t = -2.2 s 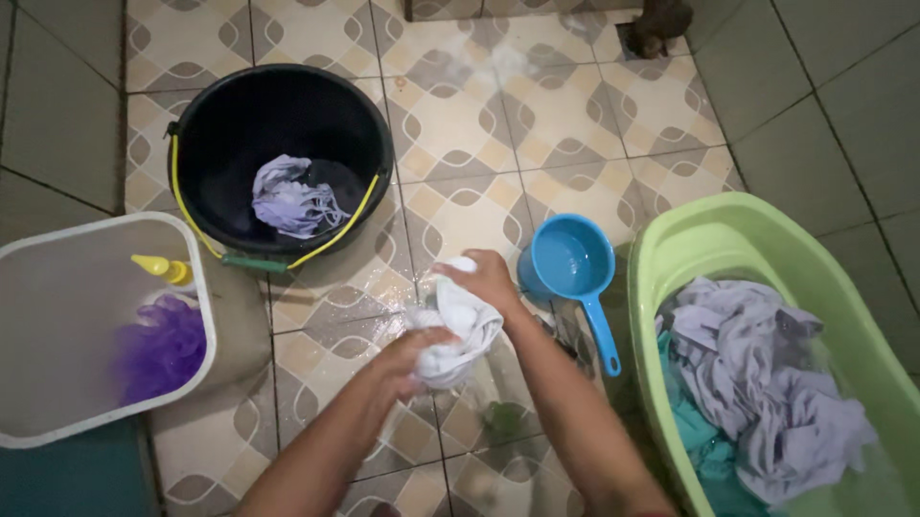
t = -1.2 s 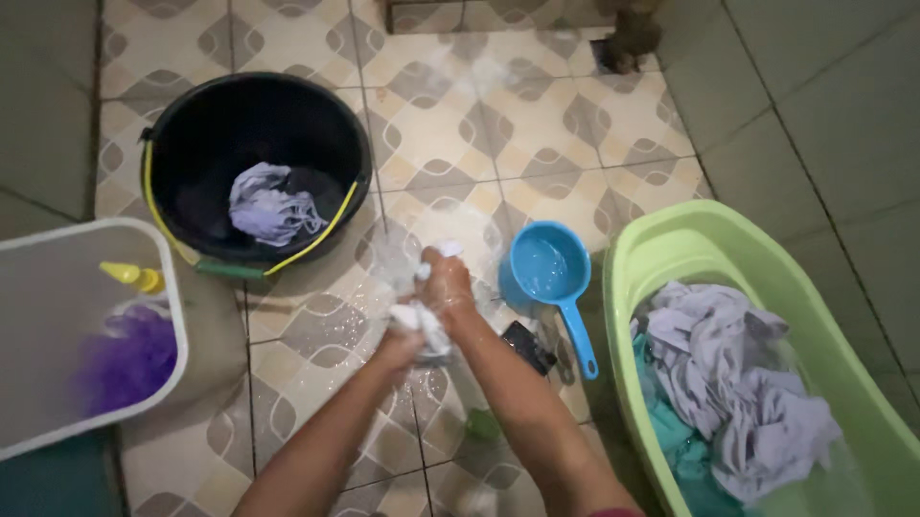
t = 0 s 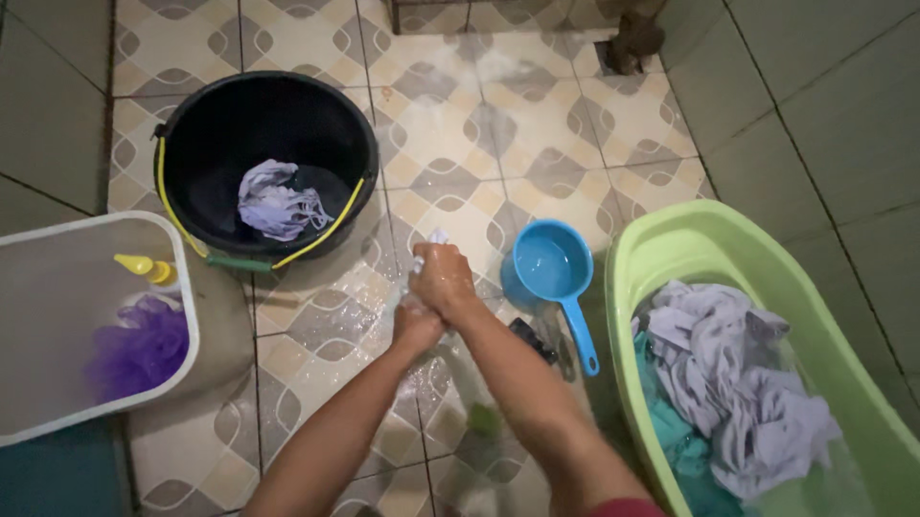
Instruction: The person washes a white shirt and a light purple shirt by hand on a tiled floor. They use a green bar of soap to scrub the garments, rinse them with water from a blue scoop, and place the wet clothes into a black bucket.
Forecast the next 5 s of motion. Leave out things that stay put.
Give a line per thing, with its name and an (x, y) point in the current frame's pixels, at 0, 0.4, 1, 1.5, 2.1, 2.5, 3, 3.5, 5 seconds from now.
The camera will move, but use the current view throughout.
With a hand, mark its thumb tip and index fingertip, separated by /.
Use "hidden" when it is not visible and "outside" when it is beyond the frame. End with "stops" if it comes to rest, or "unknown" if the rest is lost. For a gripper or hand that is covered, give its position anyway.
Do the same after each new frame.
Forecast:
white shirt: (423, 280) (386, 220) (299, 195) stops
light purple garment: (736, 385) (736, 385) (736, 385) (741, 396) (782, 367) outside (680, 116) (430, 268) (430, 278)
left hand: (447, 315)/(443, 312) (373, 246)/(378, 232) (383, 226)/(379, 213) (627, 354)/(621, 336) (594, 352)/(592, 340) (689, 360)/(677, 333) (510, 210)/(496, 187) (379, 377)/(376, 330) (353, 388)/(331, 377)
right hand: (416, 274)/(417, 260) (405, 177)/(414, 167) (404, 245)/(402, 224) (703, 321)/(706, 309) (841, 342)/(843, 349) outside outside (539, 298)/(537, 287) (451, 349)/(439, 332)

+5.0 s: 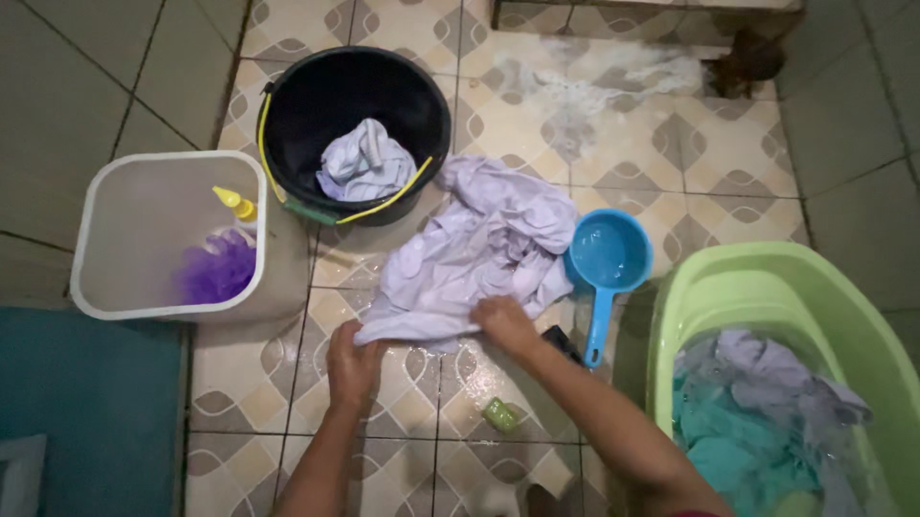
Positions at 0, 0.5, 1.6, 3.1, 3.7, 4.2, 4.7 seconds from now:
light purple garment: (477, 256) (474, 239) (487, 211) (486, 244) (469, 240) (464, 263) (443, 270)
black bucket with yellow handle: (355, 135) (355, 135) (355, 135) (352, 115) (348, 108) stops
left hand: (382, 341)/(365, 326) (387, 243)/(372, 229) (365, 263)/(338, 237) (338, 302)/(305, 267) (498, 376)/(494, 334) (409, 369)/(403, 346) (360, 337)/(355, 335)
right hand: (482, 328)/(473, 309) (590, 247)/(593, 236) (711, 84)/(699, 86) (384, 168)/(436, 138) (617, 202)/(631, 192) (580, 280)/(585, 276) (605, 190)/(603, 190)

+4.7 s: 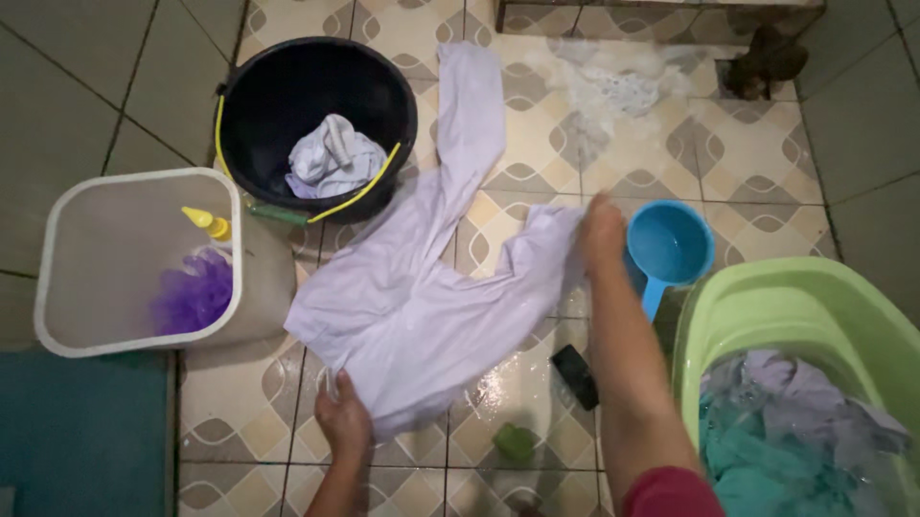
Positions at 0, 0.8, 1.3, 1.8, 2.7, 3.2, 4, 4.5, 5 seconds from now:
light purple garment: (431, 294) (451, 256) (468, 275) (465, 275) (450, 267) (448, 284) (438, 280) stops
green bar of soap: (515, 442) (515, 442) (515, 442) (515, 442) (515, 442) (515, 442) (518, 324) (516, 292) (524, 264)
left hand: (341, 372)/(338, 369) (392, 351)/(381, 333) (419, 403)/(400, 405) (431, 386)/(413, 290) (443, 321)/(444, 278) (415, 385)/(408, 392) (410, 395)/(383, 401) (460, 425)/(406, 356) (460, 432)/(401, 355)
right hand: (597, 204)/(596, 203) (554, 147)/(589, 98) (557, 265)/(558, 267) (526, 264)/(540, 241) (506, 202)/(524, 164) (513, 313)/(526, 305) (506, 329)/(514, 327) (507, 294)/(510, 288) (516, 271)/(523, 267)

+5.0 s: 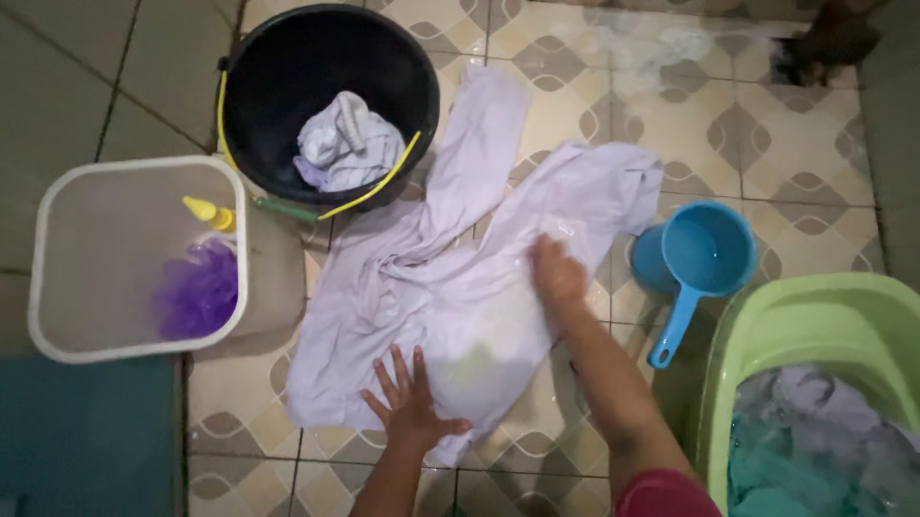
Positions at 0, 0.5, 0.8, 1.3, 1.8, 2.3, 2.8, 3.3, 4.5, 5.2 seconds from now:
green bar of soap: (546, 256) (450, 306) (549, 286) (487, 399) (455, 313) (361, 324) stops
blue water scoop: (704, 254) (704, 254) (704, 254) (704, 254) (704, 254) (704, 254) (704, 265) (636, 283) (719, 257) (719, 257)
black scrub brush: (595, 381) (595, 381) (595, 381) (595, 381) (595, 381) (595, 381) (595, 381) (595, 381) (527, 320) (458, 406)
left hand: (471, 435)/(412, 350) (470, 435)/(412, 351) (467, 432)/(410, 349) (463, 439)/(407, 349) (468, 437)/(410, 352) (468, 436)/(413, 351) (462, 436)/(409, 348) (514, 330)/(506, 309) (470, 440)/(409, 360) (463, 442)/(406, 363)
right hand: (536, 261)/(543, 257) (443, 312)/(442, 300) (524, 299)/(530, 289) (508, 356)/(499, 339) (448, 312)/(447, 296) (510, 268)/(513, 242) (653, 262)/(665, 280) (590, 316)/(590, 335) (515, 318)/(520, 313) (466, 394)/(459, 379)

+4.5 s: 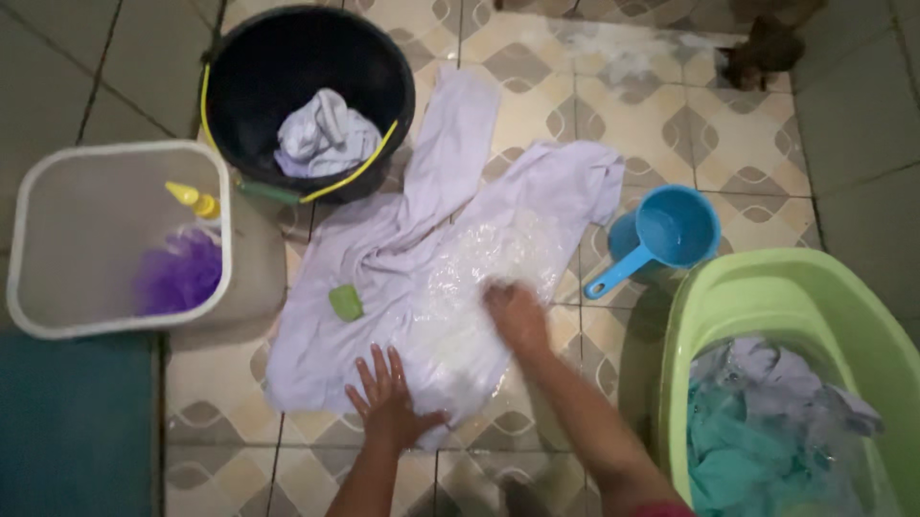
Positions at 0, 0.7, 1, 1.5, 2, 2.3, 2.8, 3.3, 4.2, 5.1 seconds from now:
black scrub brush: (499, 299) (436, 380) (530, 284) (498, 284) (448, 299) (497, 244) (512, 226) (496, 222) (517, 220) (543, 283)
left hand: (448, 417)/(388, 343) (441, 419)/(385, 345) (433, 434)/(384, 354) (429, 437)/(372, 348) (432, 432)/(371, 346) (432, 435)/(373, 350) (429, 437)/(371, 350) (426, 443)/(368, 355) (432, 432)/(372, 346) (423, 430)/(368, 343)
right hand: (488, 301)/(492, 297) (443, 374)/(436, 359) (515, 275)/(515, 282) (487, 286)/(490, 278) (448, 306)/(438, 293) (487, 249)/(494, 240) (493, 237)/(504, 229) (476, 237)/(483, 235) (493, 238)/(497, 233) (499, 301)/(504, 299)

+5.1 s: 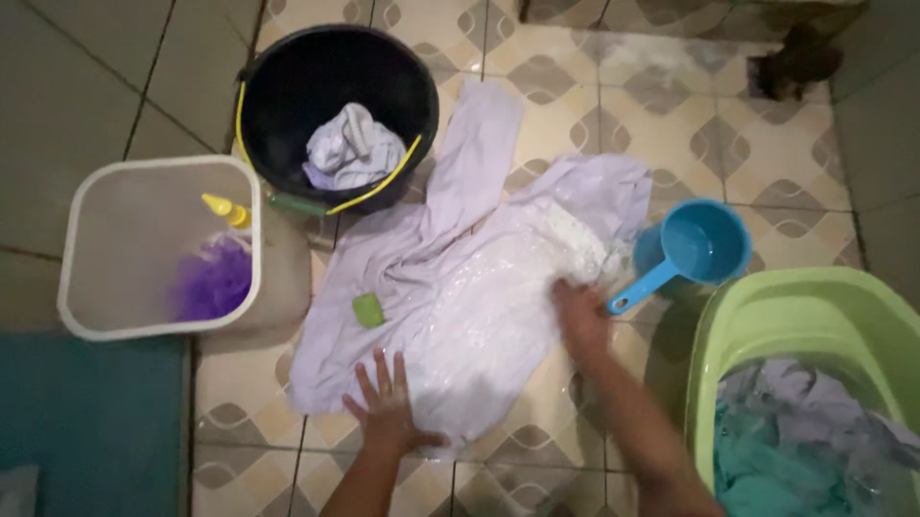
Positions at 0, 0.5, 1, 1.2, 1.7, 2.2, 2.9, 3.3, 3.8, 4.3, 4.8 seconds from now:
black scrub brush: (569, 296) (576, 276) (578, 258) (430, 380) (410, 362) (416, 357) (508, 299) (582, 286) (559, 297) (528, 290) (502, 302)
left hand: (448, 445)/(394, 356) (447, 447)/(391, 359) (445, 445)/(391, 357) (447, 437)/(395, 350) (445, 442)/(399, 360) (448, 444)/(397, 357) (412, 416)/(392, 362) (445, 400)/(420, 352) (445, 450)/(436, 404) (465, 420)/(414, 343) (434, 454)/(400, 366)
right hand: (525, 314)/(531, 311) (545, 288)/(552, 293) (549, 268)/(555, 266) (428, 388)/(434, 387) (425, 335)/(422, 326) (414, 365)/(417, 359) (496, 308)/(501, 294) (555, 297)/(557, 297) (546, 293)/(549, 286) (515, 290)/(521, 280) (485, 313)/(489, 299)

